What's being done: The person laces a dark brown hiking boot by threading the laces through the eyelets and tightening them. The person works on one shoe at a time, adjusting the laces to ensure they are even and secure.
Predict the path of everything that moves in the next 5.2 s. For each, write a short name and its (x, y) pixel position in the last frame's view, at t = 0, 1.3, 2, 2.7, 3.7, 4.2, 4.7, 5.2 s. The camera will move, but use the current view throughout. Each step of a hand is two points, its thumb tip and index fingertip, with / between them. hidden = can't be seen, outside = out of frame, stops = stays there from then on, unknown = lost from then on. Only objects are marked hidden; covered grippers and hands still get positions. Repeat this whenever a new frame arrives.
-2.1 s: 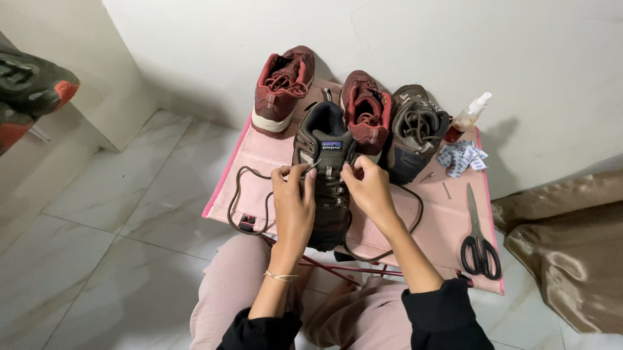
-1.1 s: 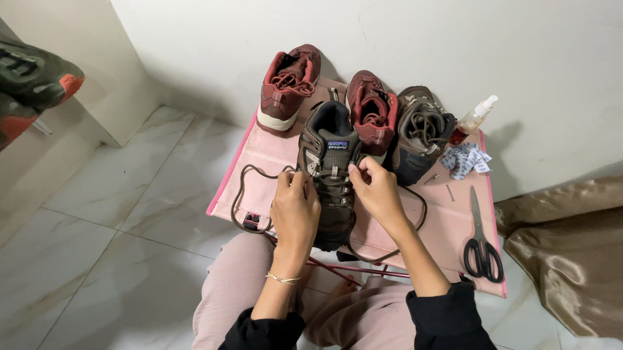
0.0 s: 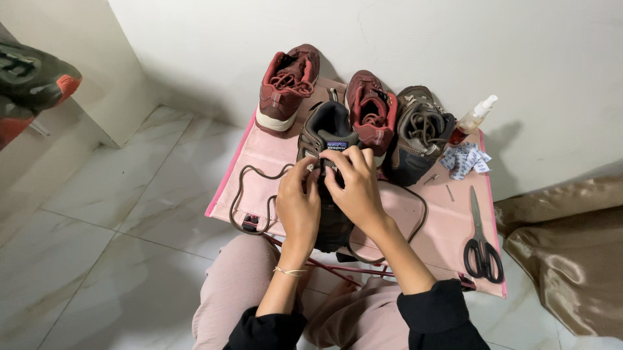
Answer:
left hand: (318, 172)/(316, 160) (312, 172)/(312, 167) (313, 174)/(312, 163) (314, 175)/(314, 163) (315, 177)/(315, 162) (317, 178)/(317, 161) (327, 178)/(307, 161) (341, 193)/(304, 161)
right hand: (329, 167)/(321, 156) (343, 163)/(347, 162) (370, 163)/(364, 159) (357, 168)/(362, 160) (345, 159)/(351, 164) (333, 162)/(340, 160) stops

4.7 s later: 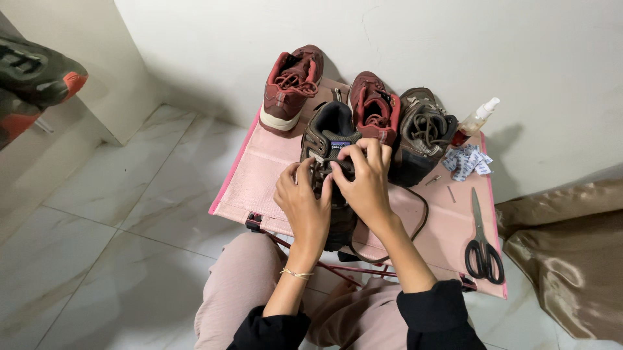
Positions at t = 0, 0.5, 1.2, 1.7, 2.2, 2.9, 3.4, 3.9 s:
left hand: (330, 178)/(310, 161) (344, 193)/(307, 160) (345, 192)/(293, 160) (346, 192)/(286, 160) (347, 190)/(284, 162) (348, 191)/(301, 159) (345, 192)/(310, 159) (318, 170)/(314, 171)
right hand: (335, 164)/(344, 160) (338, 162)/(347, 161) (358, 163)/(367, 167) (366, 161)/(375, 164) (370, 161)/(378, 163) (353, 160)/(362, 154) (361, 158)/(368, 162) (356, 156)/(355, 158)

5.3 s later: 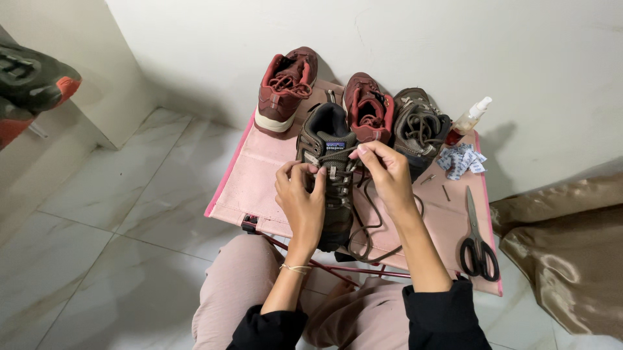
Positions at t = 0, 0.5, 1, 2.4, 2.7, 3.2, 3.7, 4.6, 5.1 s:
brown shoelace: (337, 172) (337, 172) (334, 173) (340, 171) (343, 170) (333, 178) (335, 179) (333, 185) (334, 185)
left hand: (323, 169)/(314, 174) (316, 168)/(311, 174) (326, 172)/(318, 176) (321, 165)/(315, 168) (334, 167)/(325, 150) (269, 174)/(278, 168) (316, 183)/(287, 164) (329, 209)/(302, 162) (319, 213)/(324, 181)
right hand: (358, 145)/(349, 153) (372, 147)/(372, 162) (344, 154)/(345, 161) (376, 143)/(374, 158) (361, 155)/(359, 171) (356, 176)/(361, 161) (400, 147)/(394, 153) (363, 208)/(363, 213) (354, 208)/(361, 207)

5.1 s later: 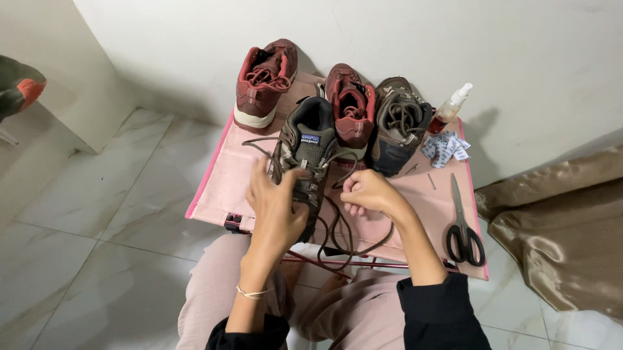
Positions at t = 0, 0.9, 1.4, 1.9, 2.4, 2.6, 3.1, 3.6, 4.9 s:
brown shoelace: (315, 179) (310, 177) (314, 176) (310, 175) (304, 174) (304, 175) (305, 174) (321, 172) (325, 172)
left hand: (300, 208)/(304, 175) (283, 175)/(281, 165) (304, 176)/(303, 170) (295, 179)/(297, 175) (241, 157)/(242, 154) (255, 169)/(256, 173) (268, 169)/(264, 164) (319, 176)/(317, 157) (316, 181)/(324, 162)
right hand: (337, 201)/(344, 200) (342, 183)/(344, 183) (338, 220)/(348, 221) (331, 193)/(329, 196) (331, 213)/(342, 211) (348, 182)/(346, 177) (338, 168)/(329, 170) (343, 161)/(344, 161) (342, 161)/(342, 163)

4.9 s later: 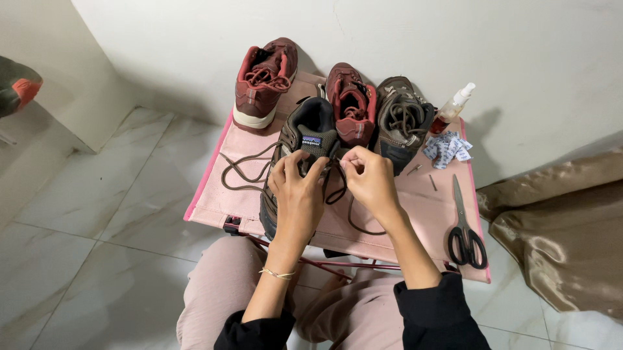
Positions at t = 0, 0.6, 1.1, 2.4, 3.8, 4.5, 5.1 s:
brown shoelace: (326, 173) (328, 172) (328, 172) (275, 172) (324, 169) (325, 169) (313, 173)
left hand: (316, 183)/(325, 163) (316, 182)/(324, 164) (319, 182)/(325, 164) (324, 155)/(320, 160) (315, 148)/(313, 150) (319, 159)/(314, 160) (292, 149)/(300, 158)
right hand: (343, 162)/(343, 164) (341, 159)/(342, 144) (335, 162)/(334, 145) (332, 157)/(330, 149) (345, 157)/(328, 149) stops

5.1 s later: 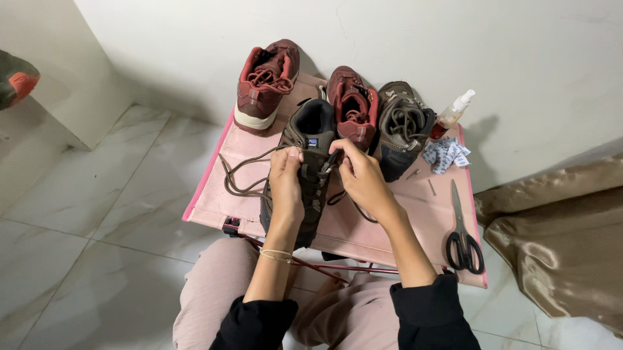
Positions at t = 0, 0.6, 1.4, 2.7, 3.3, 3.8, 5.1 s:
dark brown hiking shoe with blue tongue label: (303, 173) (302, 173) (301, 173) (310, 181) stops
brown shoelace: (313, 175) (322, 175) (313, 175) (325, 182) (318, 181) (327, 184) (317, 182)
left hand: (293, 151)/(301, 160) (315, 163)/(298, 137) (304, 152)/(310, 170) (326, 169)/(322, 172) (288, 152)/(299, 168) (330, 182)/(321, 171) (291, 149)/(300, 166)

